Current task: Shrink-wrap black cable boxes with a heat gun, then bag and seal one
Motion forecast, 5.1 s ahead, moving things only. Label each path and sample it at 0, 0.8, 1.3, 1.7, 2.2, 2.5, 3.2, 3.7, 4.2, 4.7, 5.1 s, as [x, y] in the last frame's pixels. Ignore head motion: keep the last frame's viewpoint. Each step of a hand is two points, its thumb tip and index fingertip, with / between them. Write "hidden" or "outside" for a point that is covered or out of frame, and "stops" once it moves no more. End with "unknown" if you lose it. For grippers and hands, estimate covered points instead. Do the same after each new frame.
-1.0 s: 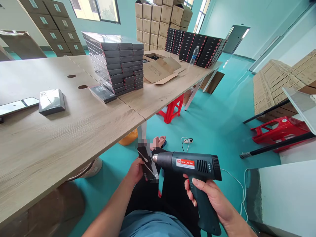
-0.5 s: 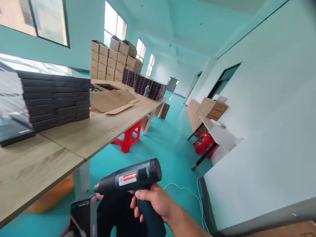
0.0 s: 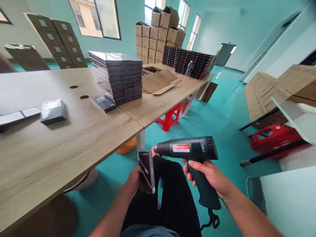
heat gun: [188, 149] [183, 186] [195, 167] [193, 163] [178, 173] [174, 174] [178, 148] [174, 185] [177, 182] [180, 175] [179, 177]
black cable box in shrink film: hidden [135, 171] [142, 176] [144, 178] [142, 180] [141, 178] [141, 176] [140, 172] [138, 170] [135, 166] [132, 169]
right hand: [186, 163]/[182, 165] [186, 204]/[184, 212] [197, 176]/[189, 177] [195, 171]/[187, 172] [179, 189]/[176, 193] [173, 190]/[176, 198] [177, 161]/[177, 168] [179, 204]/[181, 208] [176, 201]/[177, 211] [177, 192]/[175, 204] [174, 192]/[171, 203]

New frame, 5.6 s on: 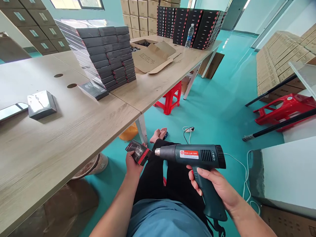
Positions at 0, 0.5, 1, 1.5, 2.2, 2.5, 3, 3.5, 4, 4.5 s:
heat gun: [194, 155] [198, 159] [195, 159] [197, 147] [188, 146] [185, 148] [190, 145] [185, 146] [178, 144] [181, 147]
black cable box in shrink film: [139, 152] [143, 153] [141, 151] [147, 155] [145, 153] [144, 153] [145, 150] [147, 151] [139, 150] [138, 150]
left hand: [136, 151]/[138, 143] [139, 153]/[141, 147] [138, 152]/[138, 148] [143, 156]/[147, 148] [141, 157]/[145, 151] [141, 156]/[145, 151] [138, 155]/[142, 148] [139, 155]/[142, 149] [136, 155]/[139, 148] [136, 156]/[137, 150]
right hand: [197, 167]/[189, 166] [202, 172]/[194, 171] [198, 175]/[194, 181] [200, 158]/[191, 158] [187, 164]/[184, 170] [182, 164]/[181, 171] [190, 159]/[185, 159] [183, 161]/[177, 162] [180, 159]/[177, 161] [180, 160]/[175, 162]

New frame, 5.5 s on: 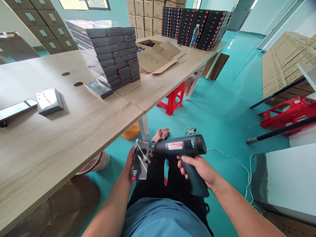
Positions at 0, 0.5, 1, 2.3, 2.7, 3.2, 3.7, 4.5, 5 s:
heat gun: [181, 146] [177, 137] [165, 156] [181, 149] [178, 136] [174, 166] [179, 162] [166, 153] [172, 162]
left hand: [136, 146]/[148, 146] [140, 147]/[150, 148] [137, 147]/[144, 147] [130, 153]/[133, 148] [138, 155]/[140, 151] [134, 153]/[136, 151] [131, 152]/[133, 148] [139, 149]/[148, 148] unknown
right hand: [180, 157]/[177, 160] [173, 150]/[171, 153] [170, 173]/[170, 176] [178, 163]/[175, 165] [177, 146]/[174, 149] [179, 182]/[181, 187] [180, 175]/[178, 179] [172, 164]/[172, 167] [174, 176]/[172, 183]

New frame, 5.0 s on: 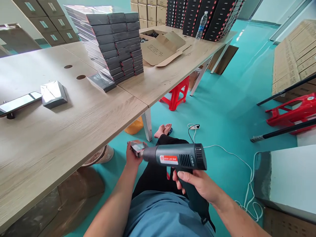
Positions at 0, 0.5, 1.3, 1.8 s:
heat gun: [176, 157] [186, 151] [189, 142] [195, 155]
right hand: [178, 171]/[176, 177] [185, 162]/[181, 163] [186, 153]/[183, 153] [200, 167]/[192, 167]

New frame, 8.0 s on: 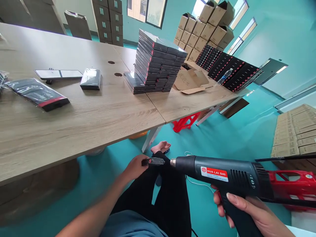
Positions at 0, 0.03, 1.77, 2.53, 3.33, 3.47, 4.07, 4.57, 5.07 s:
heat gun: [222, 175] [222, 174] [210, 197] [210, 198] [193, 175] [193, 165] [189, 182] [197, 177] [208, 181]
black cable box in shrink film: [154, 161] [154, 162] [151, 160] [153, 161] hidden hidden hidden [146, 160] [154, 164]
left hand: [147, 165]/[151, 162] [147, 166]/[151, 163] [153, 153]/[156, 156] [157, 154]/[158, 154] unknown
right hand: [225, 191]/[214, 189] [225, 190]/[213, 188] [216, 216]/[204, 212] [213, 214]/[202, 212] [190, 188]/[184, 186] [190, 175]/[185, 173] [187, 196]/[186, 203] [197, 193]/[188, 192] [207, 191]/[197, 187]

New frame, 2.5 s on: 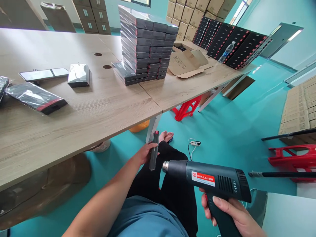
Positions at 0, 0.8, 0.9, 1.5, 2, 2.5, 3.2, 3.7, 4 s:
heat gun: [210, 179] [192, 159] [192, 150] [187, 166] [195, 161] [208, 163] [194, 164] [198, 164] [198, 169]
black cable box in shrink film: [154, 151] hidden hidden hidden [147, 151] [155, 154] [156, 155] [154, 151] [154, 149]
right hand: [212, 193]/[202, 192] [189, 172]/[185, 171] [188, 160]/[185, 159] [186, 180]/[186, 185] [196, 176]/[188, 175] [207, 173]/[198, 170] [196, 175]/[190, 178] [196, 178]/[190, 182] [196, 184]/[191, 191]

